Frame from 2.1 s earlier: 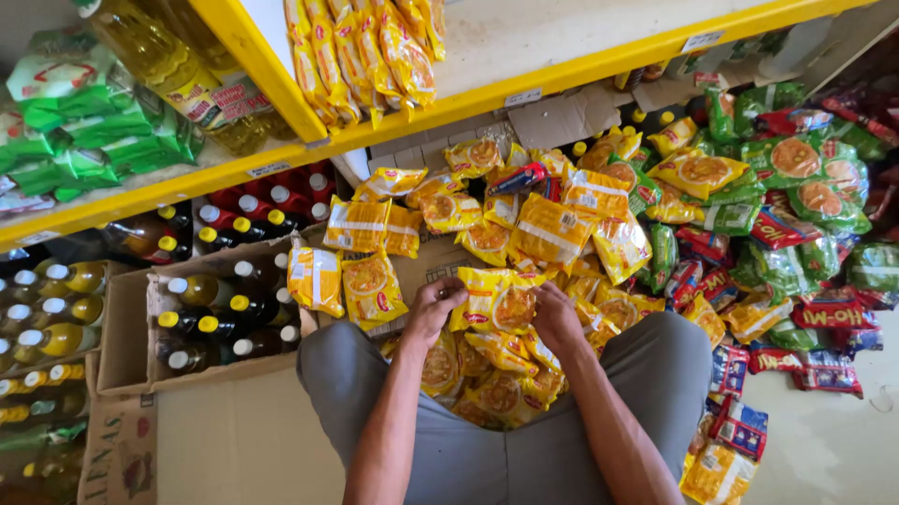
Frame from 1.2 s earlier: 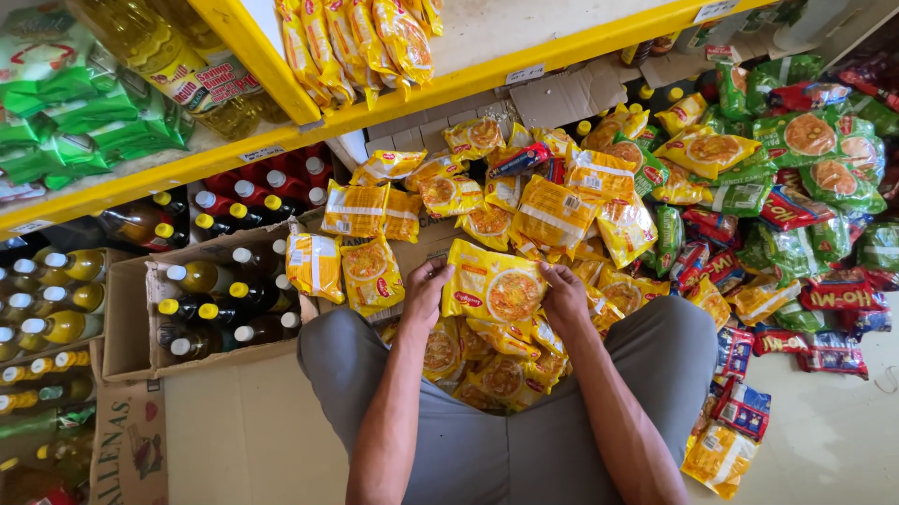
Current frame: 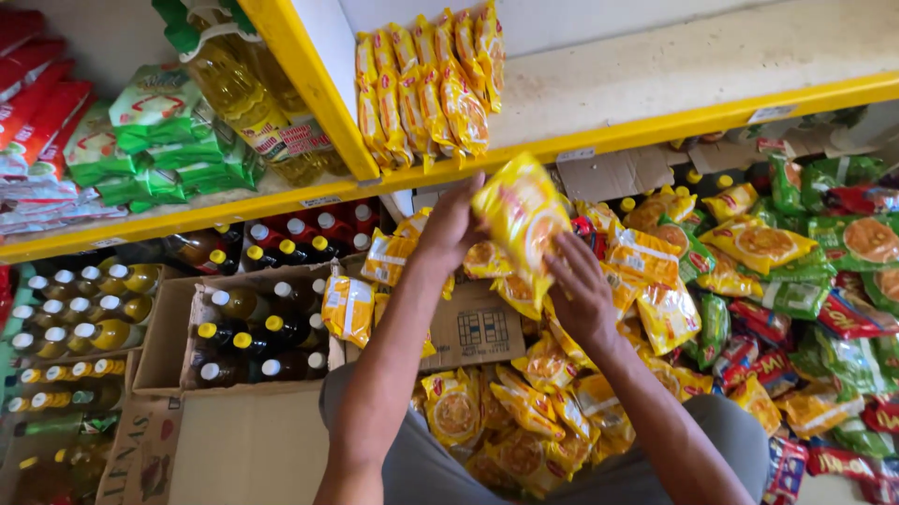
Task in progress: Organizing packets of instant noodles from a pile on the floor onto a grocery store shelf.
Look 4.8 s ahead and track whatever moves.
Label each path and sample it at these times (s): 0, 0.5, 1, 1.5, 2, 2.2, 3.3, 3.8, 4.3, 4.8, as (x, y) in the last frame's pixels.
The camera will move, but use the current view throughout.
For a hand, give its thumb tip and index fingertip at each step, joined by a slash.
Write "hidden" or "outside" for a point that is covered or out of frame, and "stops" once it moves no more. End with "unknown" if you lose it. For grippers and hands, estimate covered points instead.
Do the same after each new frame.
yellow instant noodle packet: (523, 213) (517, 99) (490, 86) (485, 82) (484, 72) (489, 85) (490, 108) (501, 137) stops
left hand: (465, 200)/(480, 211) (508, 111)/(500, 100) (476, 126)/(466, 95) (474, 117)/(478, 97) (476, 113)/(472, 100) (486, 115)/(476, 63) (482, 133)/(487, 86) (511, 214)/(506, 179) (547, 346)/(541, 335) (541, 367)/(536, 359)
right hand: (554, 279)/(547, 253) (536, 141)/(537, 141) (489, 132)/(503, 89) (488, 129)/(495, 82) (486, 118)/(494, 72) (485, 126)/(492, 81) (488, 155)/(519, 98) (551, 249)/(565, 215) (558, 345)/(573, 320) (575, 339)/(583, 331)

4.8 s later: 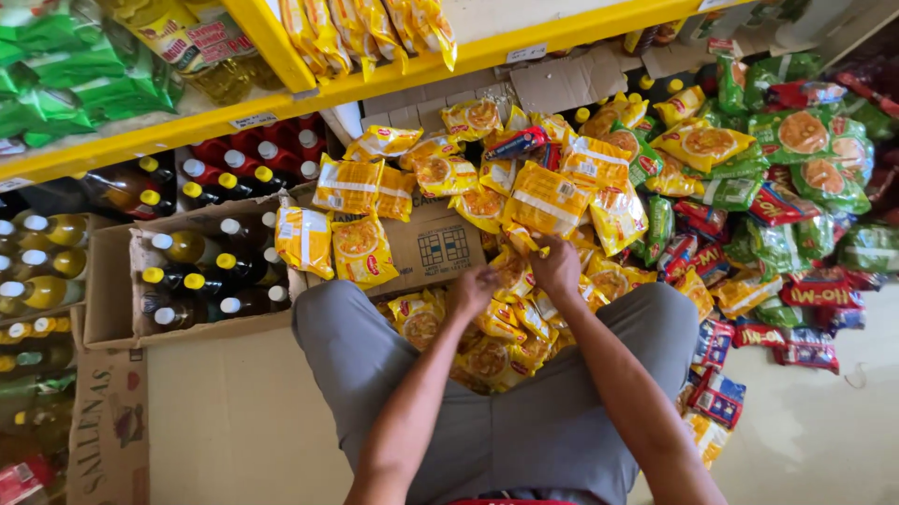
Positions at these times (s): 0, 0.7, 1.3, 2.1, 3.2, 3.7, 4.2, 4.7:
yellow instant noodle packet: (523, 245) (493, 276) (505, 273) (491, 267) (485, 259) (490, 228) (509, 27) outside
left hand: (501, 281)/(495, 274) (478, 263)/(477, 253) (463, 242)/(466, 250) (459, 251)/(461, 251) (465, 246)/(479, 239) (481, 236)/(489, 220) (526, 74)/(515, 57) outside
right hand: (532, 250)/(540, 242) (501, 294)/(501, 270) (533, 279)/(530, 269) (522, 308)/(520, 272) (508, 303)/(513, 273) (508, 280)/(512, 246) (506, 128)/(519, 79) (482, 15)/outside

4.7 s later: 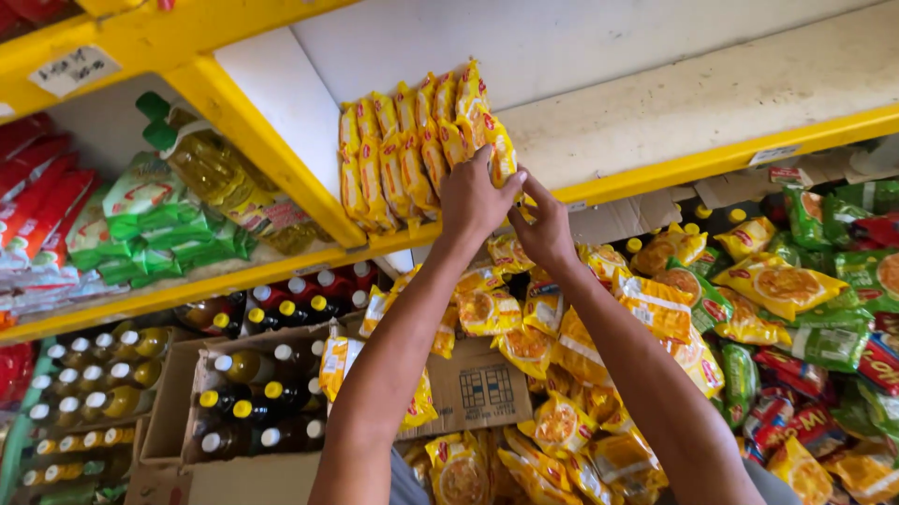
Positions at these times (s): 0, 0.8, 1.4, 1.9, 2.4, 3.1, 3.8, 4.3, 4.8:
yellow instant noodle packet: (499, 151) (496, 175) (501, 168) (501, 238) stops
yellow instant noodle packet: hidden hidden hidden (537, 493) (537, 493) (537, 493) (540, 488) (543, 471) (541, 454)
left hand: (523, 175)/(488, 148) (505, 177)/(492, 157) (514, 177)/(490, 147) (496, 225)/(483, 205) (503, 399)/(495, 390) (524, 472)/(529, 458) (528, 479)/(527, 451) (531, 440)/(532, 430) (513, 447)/(516, 421)
right hand: (508, 207)/(517, 166) (498, 203)/(500, 165) (496, 211)/(507, 159) (515, 262)/(525, 230) (537, 417)/(544, 395) outside/(538, 472) (558, 485)/(550, 467) (564, 447)/(565, 434) (578, 462)/(573, 445)

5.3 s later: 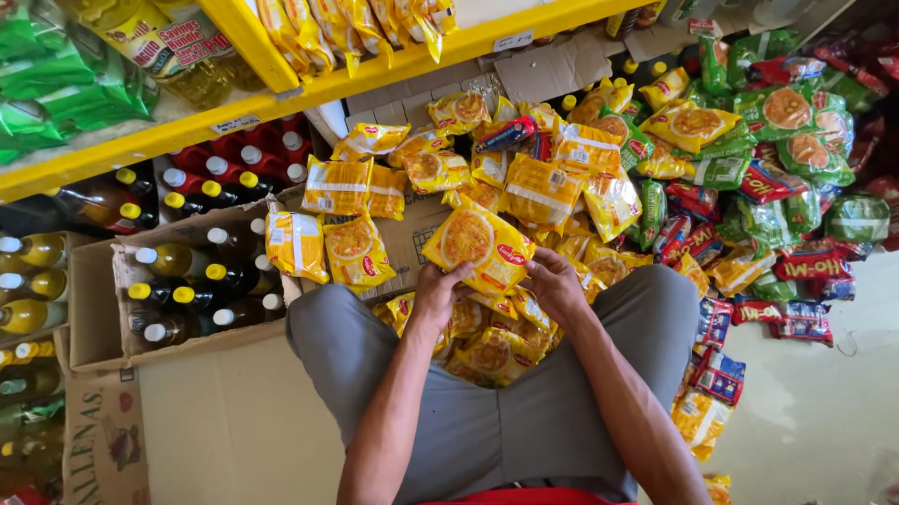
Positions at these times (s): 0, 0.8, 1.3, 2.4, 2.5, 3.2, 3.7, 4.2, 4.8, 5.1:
yellow instant noodle packet: (479, 245) (482, 253) (509, 257) (498, 267) (498, 270) (495, 270) (496, 272) (496, 279) (496, 258) (488, 258)
left hand: (468, 265)/(462, 245) (477, 277)/(471, 252) (471, 270)/(476, 263) (458, 264)/(458, 264) (457, 263)/(455, 258) (453, 259)/(447, 280) (443, 257)/(448, 267) (441, 256)/(448, 260) (468, 274)/(468, 259) (442, 260)/(452, 258)
right hand: (532, 261)/(526, 249) (531, 260)/(529, 260) (565, 249)/(546, 235) (544, 253)/(541, 248) (542, 255)/(541, 251) (543, 253)/(542, 252) (545, 252)/(543, 253) (544, 253)/(542, 256) (546, 255)/(549, 249) (538, 258)/(542, 243)

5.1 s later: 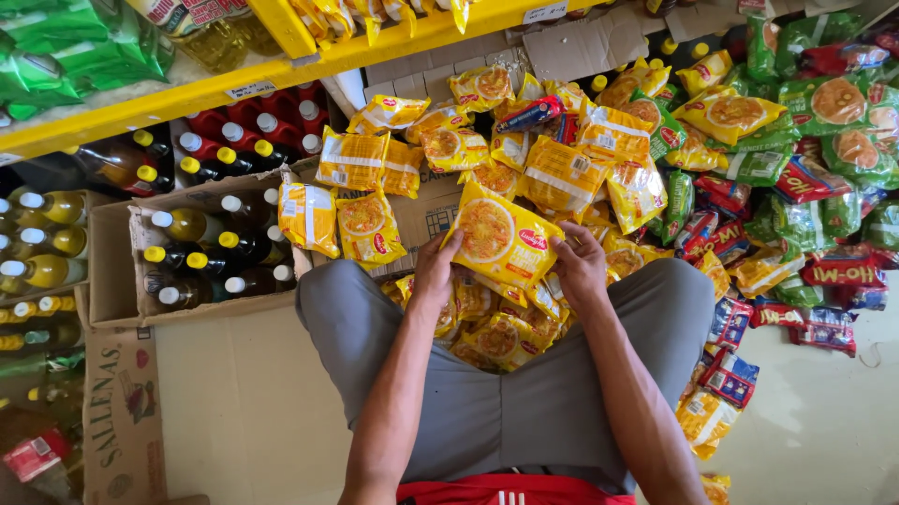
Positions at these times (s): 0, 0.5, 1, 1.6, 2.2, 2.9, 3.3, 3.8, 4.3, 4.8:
yellow instant noodle packet: (504, 236) (500, 257) (511, 209) (568, 118) outside outside outside outside outside outside
left hand: (457, 234)/(467, 233) (460, 228)/(480, 227) (449, 201)/(469, 190) (561, 203)/(552, 161) outside outside outside outside outside (478, 95)/(469, 83)
right hand: (555, 239)/(560, 224) (555, 279)/(536, 242) (550, 276)/(585, 200) (568, 167)/(563, 154) outside outside outside outside outside (507, 130)/(514, 110)

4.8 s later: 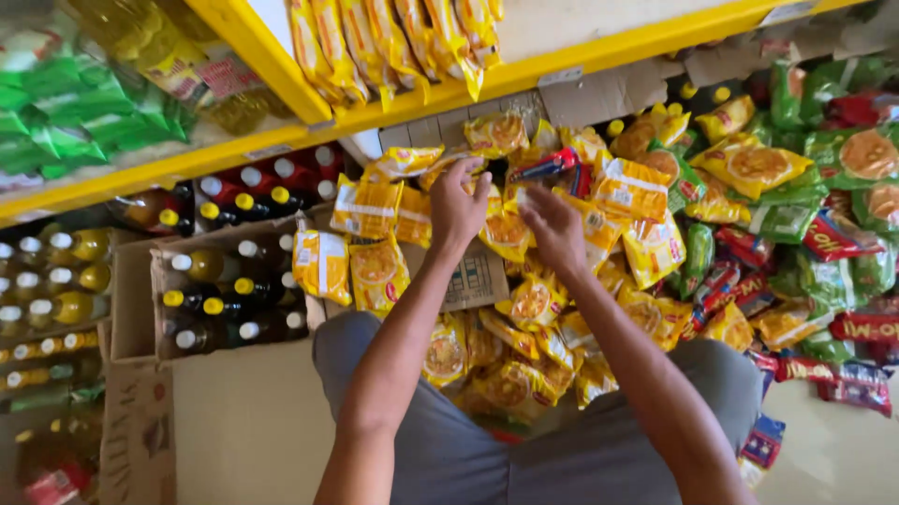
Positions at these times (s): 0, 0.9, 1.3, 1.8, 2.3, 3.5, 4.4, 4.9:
yellow instant noodle packet: (593, 231) (593, 231) (593, 231) (586, 243) (584, 247) (541, 332) (540, 329) (538, 337)
left hand: (493, 174)/(484, 162) (522, 94)/(529, 54) (554, 225)/(549, 209) (572, 273)/(559, 256) (582, 275)/(569, 251) (526, 352)/(533, 326) (491, 311)/(492, 306) (490, 315)/(491, 312)
right hand: (523, 206)/(531, 184) (539, 297)/(540, 289) (575, 289)/(574, 291) (590, 273)/(616, 273) (591, 276)/(604, 271) (594, 325)/(585, 312) (598, 323)/(585, 315) (602, 329)/(583, 316)

